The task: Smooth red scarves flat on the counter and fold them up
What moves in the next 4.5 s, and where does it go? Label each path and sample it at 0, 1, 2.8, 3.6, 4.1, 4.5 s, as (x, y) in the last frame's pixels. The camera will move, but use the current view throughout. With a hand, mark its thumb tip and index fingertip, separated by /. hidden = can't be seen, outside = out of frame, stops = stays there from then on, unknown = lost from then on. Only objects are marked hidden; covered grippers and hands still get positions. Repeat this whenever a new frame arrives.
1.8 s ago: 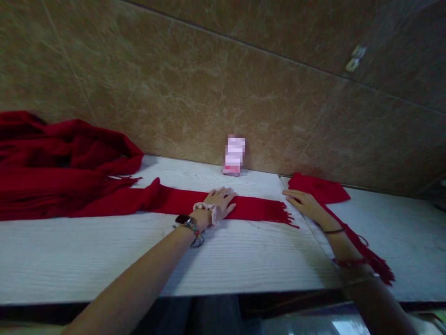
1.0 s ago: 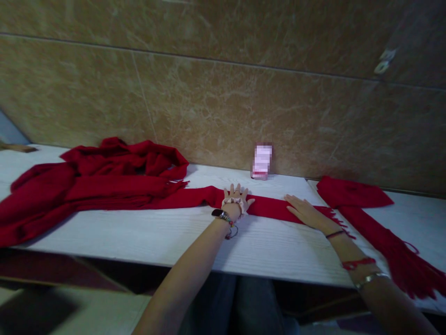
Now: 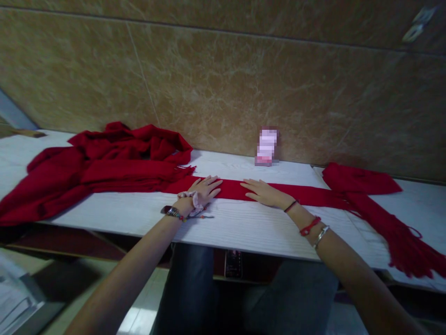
right hand: (245, 195)/(239, 184) (259, 189)/(254, 181) (264, 196)/(257, 187) (268, 196)/(260, 187) stops

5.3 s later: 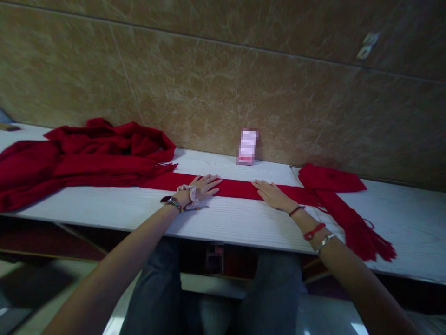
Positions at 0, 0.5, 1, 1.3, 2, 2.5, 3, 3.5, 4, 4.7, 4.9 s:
long red fringed scarf: (224, 187) (225, 188) (185, 184) (176, 184) (163, 183) (196, 179) (205, 182) (198, 184) (203, 187) stops
left hand: (213, 191)/(220, 183) (215, 188)/(220, 181) (135, 169)/(133, 160) (127, 177)/(126, 165) (118, 172)/(129, 165) (164, 172)/(173, 167) (159, 180)/(167, 169) (143, 178)/(157, 170) (151, 185)/(160, 174) (172, 186)/(186, 178) (171, 181)/(187, 176)
right hand: (258, 193)/(251, 184) (258, 186)/(256, 177) (189, 176)/(187, 169) (145, 181)/(139, 167) (162, 162)/(154, 160) (265, 158)/(260, 159) (283, 196)/(273, 191) (262, 182)/(252, 180) (273, 195)/(262, 192) (283, 198)/(271, 195) (283, 195)/(272, 191)

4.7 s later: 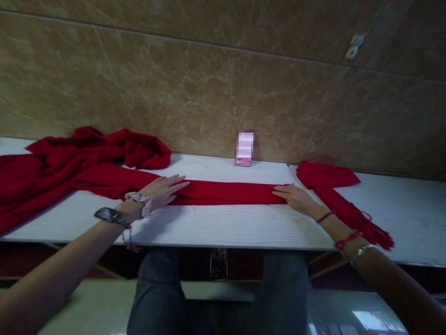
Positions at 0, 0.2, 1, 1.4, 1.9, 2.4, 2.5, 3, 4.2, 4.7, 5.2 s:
long red fringed scarf: (203, 193) (205, 192) (200, 192) (192, 192) (196, 192) (190, 191) (190, 189) (189, 190) (186, 190) stops
left hand: (171, 193)/(185, 184) (170, 188)/(185, 181) (165, 199)/(177, 189) (244, 198)/(249, 189) (244, 202)/(250, 194) (243, 188)/(244, 182) (244, 189)/(246, 181) (243, 189)/(245, 182) stops
right hand: (284, 196)/(272, 194) (284, 194)/(272, 191) (280, 196)/(269, 195) (287, 200)/(273, 192) (305, 189)/(295, 191) (269, 197)/(264, 198) (272, 196)/(266, 198) (292, 184)/(286, 188) (273, 191)/(276, 195) (270, 193)/(270, 195) (271, 187)/(267, 187)

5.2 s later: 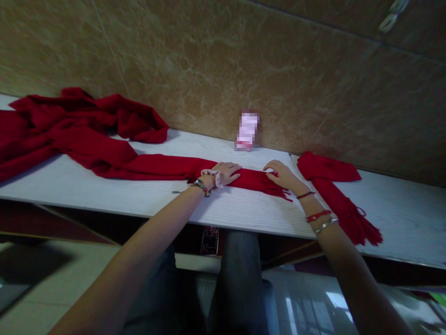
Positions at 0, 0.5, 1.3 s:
right hand: (269, 174)/(265, 174) (284, 172)/(278, 173) (265, 182)/(264, 184)

